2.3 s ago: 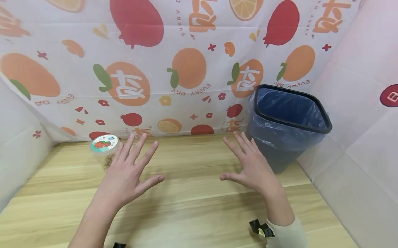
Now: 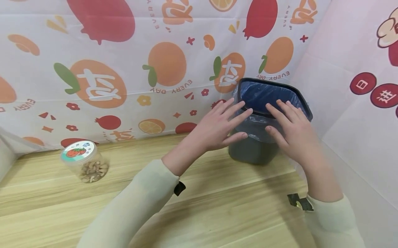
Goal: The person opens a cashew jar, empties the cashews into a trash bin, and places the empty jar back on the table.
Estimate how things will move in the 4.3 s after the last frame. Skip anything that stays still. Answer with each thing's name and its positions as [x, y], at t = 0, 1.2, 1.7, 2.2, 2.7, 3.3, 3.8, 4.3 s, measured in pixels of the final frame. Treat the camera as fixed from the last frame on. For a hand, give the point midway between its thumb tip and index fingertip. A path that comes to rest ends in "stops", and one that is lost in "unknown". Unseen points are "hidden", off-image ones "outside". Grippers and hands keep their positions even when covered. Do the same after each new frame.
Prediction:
dark trash bin with blue liner: [264, 121] [268, 123] [266, 122] [265, 122] [259, 125] [251, 128] [243, 129] [235, 131]
left hand: [239, 123] [250, 115] [249, 114] [249, 114] [241, 118] [232, 122] [222, 124] [214, 127]

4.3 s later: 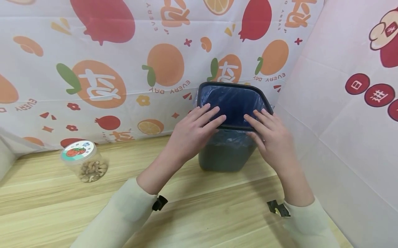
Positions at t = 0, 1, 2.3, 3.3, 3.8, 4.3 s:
dark trash bin with blue liner: [231, 127] [215, 129] [198, 132] [184, 132] [177, 133] [172, 133]
left hand: [211, 125] [194, 128] [175, 133] [158, 134] [151, 133] [145, 135]
right hand: [236, 125] [221, 127] [204, 129] [189, 128] unknown

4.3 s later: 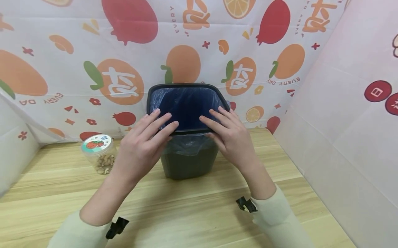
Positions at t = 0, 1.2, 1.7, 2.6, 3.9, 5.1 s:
left hand: [163, 131] [158, 127] [145, 128] [85, 139] [78, 146] [89, 146]
right hand: [192, 127] [187, 123] [186, 126] [151, 145] [92, 164] [97, 155]

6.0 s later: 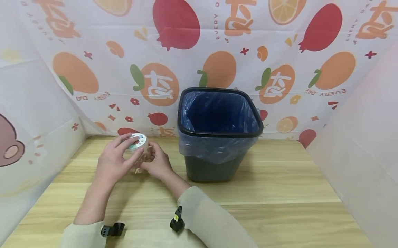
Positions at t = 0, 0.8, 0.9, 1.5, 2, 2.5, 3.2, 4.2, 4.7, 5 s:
clear plastic cashew jar: [142, 156] [153, 169] [154, 172] [168, 185] [181, 190] [193, 192] [210, 189] [213, 196] stops
round jar lid with colorful label: [135, 142] [145, 153] [146, 154] [158, 165] [166, 174] [172, 184] [189, 180] [194, 189] stops
left hand: [129, 145] [141, 158] [142, 160] [155, 170] [167, 179] [175, 185] [195, 182] [199, 194] [198, 189] [198, 186]
right hand: [129, 152] [139, 164] [141, 166] [154, 175] [165, 184] [174, 189] [189, 185] [191, 191] stops

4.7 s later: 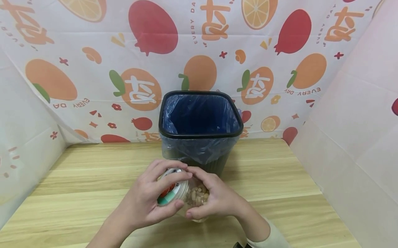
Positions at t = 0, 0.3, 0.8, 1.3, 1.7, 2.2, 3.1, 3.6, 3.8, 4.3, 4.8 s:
left hand: [177, 190] [177, 187] [176, 187] [173, 177] [171, 185] [176, 191] [174, 185] [175, 191] [175, 189] [174, 187] [177, 197]

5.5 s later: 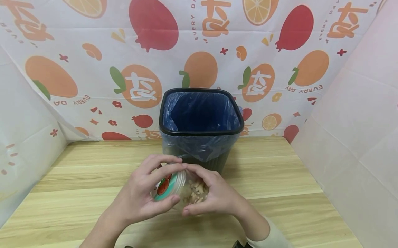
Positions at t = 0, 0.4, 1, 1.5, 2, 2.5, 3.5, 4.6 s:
round jar lid with colorful label: [168, 185] [167, 182] [166, 178] [165, 176] [170, 178] stops
left hand: [173, 183] [172, 178] [170, 173] [168, 169] [175, 185] [174, 188] [173, 173] [174, 186]

